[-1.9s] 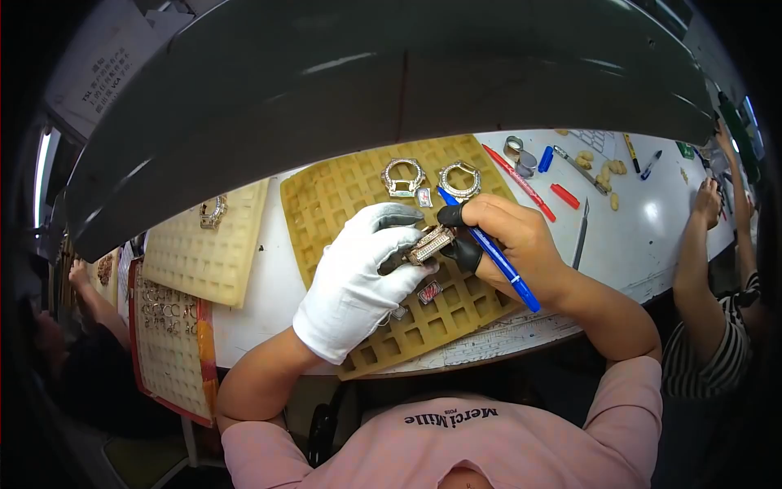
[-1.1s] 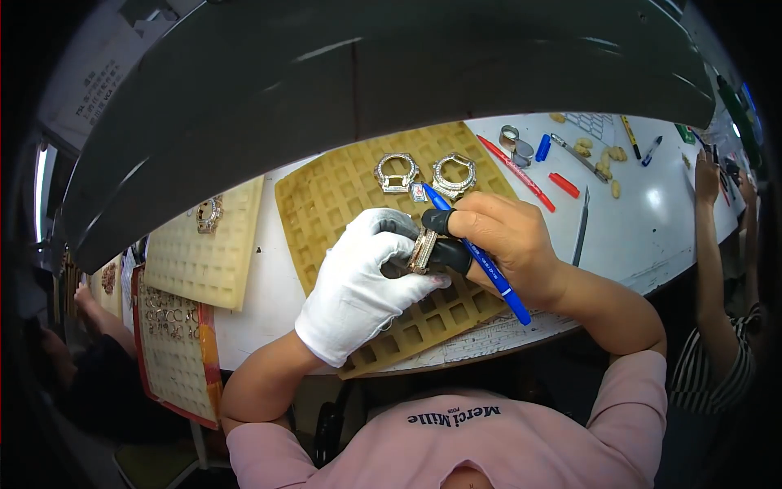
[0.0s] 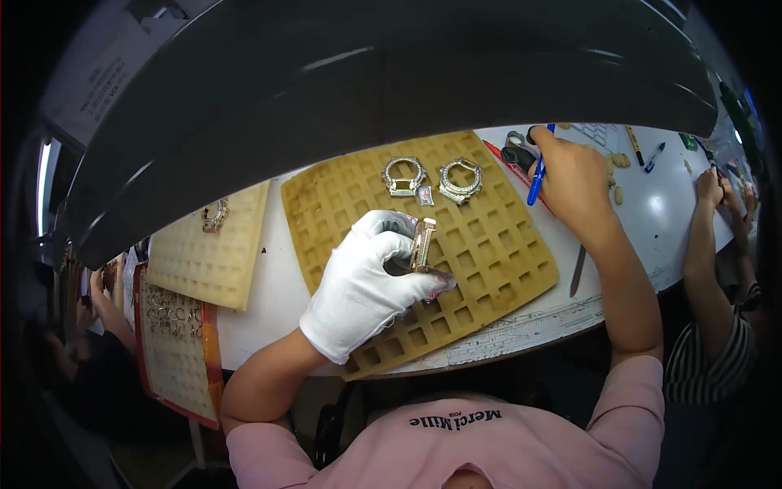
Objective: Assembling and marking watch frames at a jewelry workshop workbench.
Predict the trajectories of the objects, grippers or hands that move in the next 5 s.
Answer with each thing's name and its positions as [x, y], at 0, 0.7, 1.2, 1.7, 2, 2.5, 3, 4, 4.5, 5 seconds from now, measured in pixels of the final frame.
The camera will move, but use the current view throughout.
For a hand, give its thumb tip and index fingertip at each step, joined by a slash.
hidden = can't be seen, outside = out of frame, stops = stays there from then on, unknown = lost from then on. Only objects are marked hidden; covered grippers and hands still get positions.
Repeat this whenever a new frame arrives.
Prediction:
blue marker pen: [540, 167] [538, 208] [502, 283] [501, 289] [502, 291] [500, 294] [501, 295] [532, 210] [538, 152] [516, 173]
metal jeweler's loupe: [517, 149] [496, 173] [445, 279] [443, 292] [444, 293] [441, 298] [442, 300] [490, 177] [518, 140] hidden
left hand: [447, 283]/[422, 264] [448, 295]/[427, 261] [434, 291]/[420, 270] [441, 306]/[427, 275] [437, 304]/[422, 276] [438, 305]/[418, 276] [435, 309]/[415, 280] [435, 284]/[419, 262] [433, 281]/[420, 253] [435, 277]/[423, 248]
right hand: [537, 164]/[539, 143] [513, 203]/[512, 177] [472, 301]/[464, 279] [462, 312]/[470, 297] [460, 309]/[470, 296] [469, 325]/[474, 295] [459, 316]/[471, 304] [514, 205]/[508, 179] [547, 151]/[544, 134] [517, 171]/[512, 158]

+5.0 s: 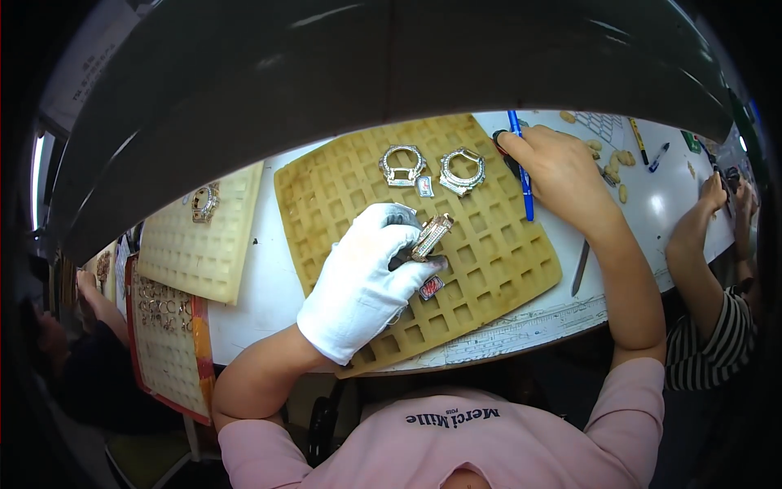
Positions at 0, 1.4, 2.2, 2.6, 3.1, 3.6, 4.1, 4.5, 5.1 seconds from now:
blue marker pen: [522, 166] [540, 165] stops
red marker pen: hidden [551, 276] [540, 290] [542, 287] [549, 275] [551, 271] [540, 279] stops
left hand: [436, 272]/[424, 241] [440, 278]/[429, 252] [437, 280]/[418, 260] [439, 284]/[418, 261] [443, 279]/[426, 258] [442, 277]/[435, 247] [437, 275]/[428, 247] [433, 277]/[425, 248] [434, 275]/[423, 251]
right hand: [523, 164]/[518, 150] [465, 274]/[473, 241] [474, 267]/[468, 248] [463, 278]/[467, 247] [461, 279]/[471, 247] [464, 269]/[478, 241] [458, 277]/[462, 242] stops

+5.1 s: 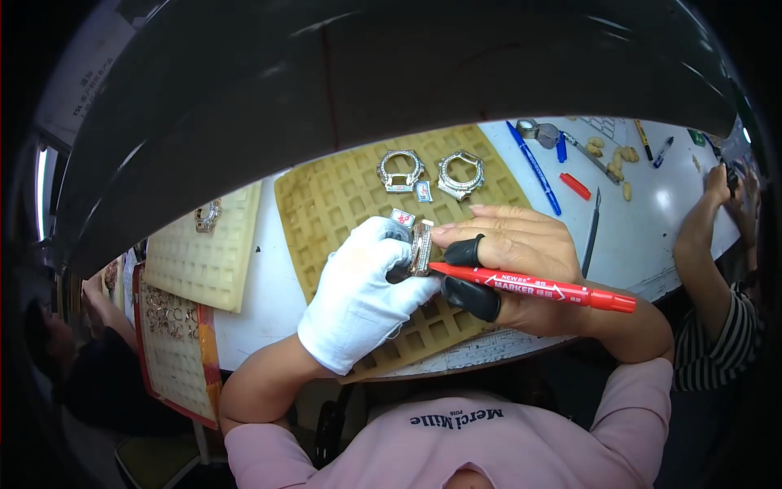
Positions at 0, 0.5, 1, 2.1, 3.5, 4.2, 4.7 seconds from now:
red marker pen: [534, 287] [516, 271] [507, 266] [508, 259] [508, 254] [507, 201] [507, 201]
left hand: [432, 282]/[421, 258] [434, 275]/[429, 244] [426, 261]/[420, 240] [440, 280]/[428, 239] [431, 271]/[414, 243] [429, 272]/[414, 246] [428, 269]/[413, 252]
right hand: [453, 288]/[456, 255] [490, 257]/[479, 227] [486, 247]/[472, 229] [475, 245]/[461, 225] [478, 246]/[463, 223] [549, 152]/[526, 122] [536, 141]/[511, 116]

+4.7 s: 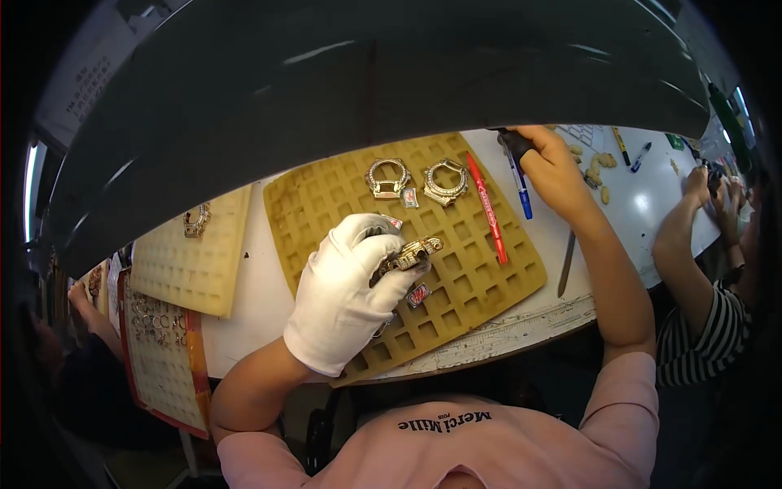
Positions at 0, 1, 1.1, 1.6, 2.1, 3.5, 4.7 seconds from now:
blue marker pen: [518, 177] [487, 263] [488, 261] [516, 216] [515, 196] [518, 181] [518, 181]
red marker pen: [487, 207] [487, 207] [487, 207] [487, 207] [487, 207] [533, 272] [523, 298]
left hand: [416, 271]/[401, 255] [409, 262]/[398, 249] [415, 264]/[403, 249] [410, 273]/[396, 248] [410, 271]/[397, 248] [390, 268]/[388, 249] [392, 264]/[391, 252]
right hand: [517, 149]/[493, 126] [472, 266]/[457, 247] [473, 263]/[458, 244] [499, 217]/[481, 193] [516, 179]/[506, 168] [444, 278]/[459, 259] [459, 289]/[460, 261]

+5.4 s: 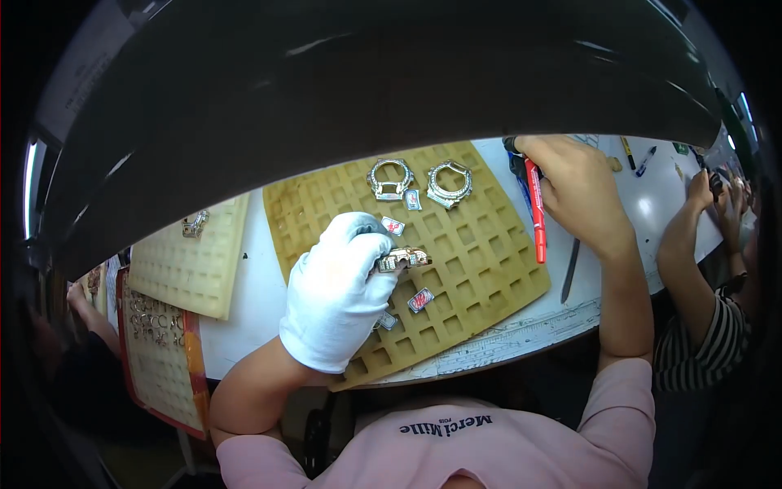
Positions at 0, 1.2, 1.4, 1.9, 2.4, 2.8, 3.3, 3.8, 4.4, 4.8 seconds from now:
rose-gold jeweled watch frame: [403, 259] [406, 241] [407, 242] [412, 250] stops
blue marker pen: [525, 189] [554, 188] [522, 240] [536, 263] [533, 270] stops
red marker pen: [536, 205] [540, 188] stops
left hand: [393, 260]/[386, 250] [404, 272]/[394, 238] [403, 271]/[394, 239] [406, 274]/[397, 247] [410, 275]/[403, 254] [413, 279]/[404, 257] [416, 277]/[405, 257] [411, 276]/[404, 255] [412, 275]/[406, 252] [407, 272]/[401, 248]
right hand: [533, 167]/[523, 149] [514, 162]/[502, 139] [469, 227]/[469, 202] [462, 254]/[463, 221] [459, 267]/[474, 251] [455, 267]/[468, 251] [455, 270]/[469, 253] [458, 267]/[474, 252] [458, 270]/[476, 252] [463, 266]/[471, 237]

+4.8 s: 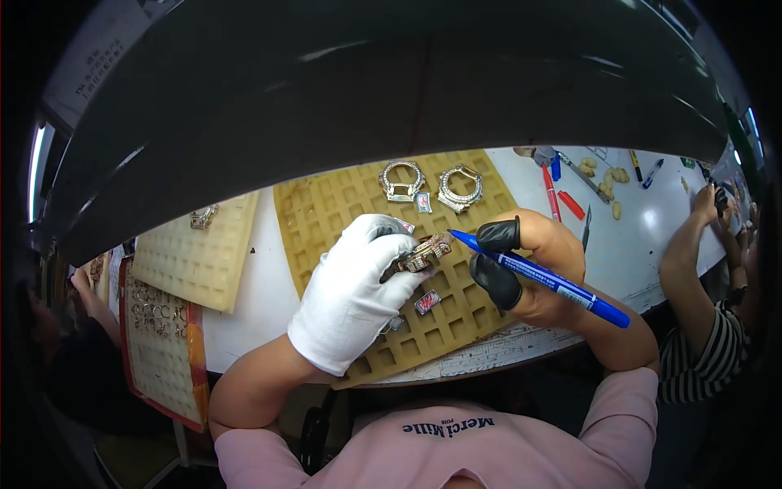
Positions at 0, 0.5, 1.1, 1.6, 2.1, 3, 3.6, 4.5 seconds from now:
blue marker pen: [540, 276] [496, 264] [502, 263] [498, 264] [499, 263] [496, 278] [489, 271] [494, 268]
left hand: [418, 273]/[413, 248] [422, 272]/[413, 251] [434, 287]/[418, 256] [433, 288]/[417, 254] [430, 275]/[418, 244] [424, 274]/[431, 241] [442, 291]/[421, 259] [431, 292]/[418, 253]
right hand: [474, 269]/[484, 241] [480, 259]/[464, 232] [481, 249]/[465, 233] [477, 251]/[461, 235] [477, 250]/[465, 234] [469, 263]/[463, 245] [467, 256]/[455, 240] [462, 256]/[457, 240]

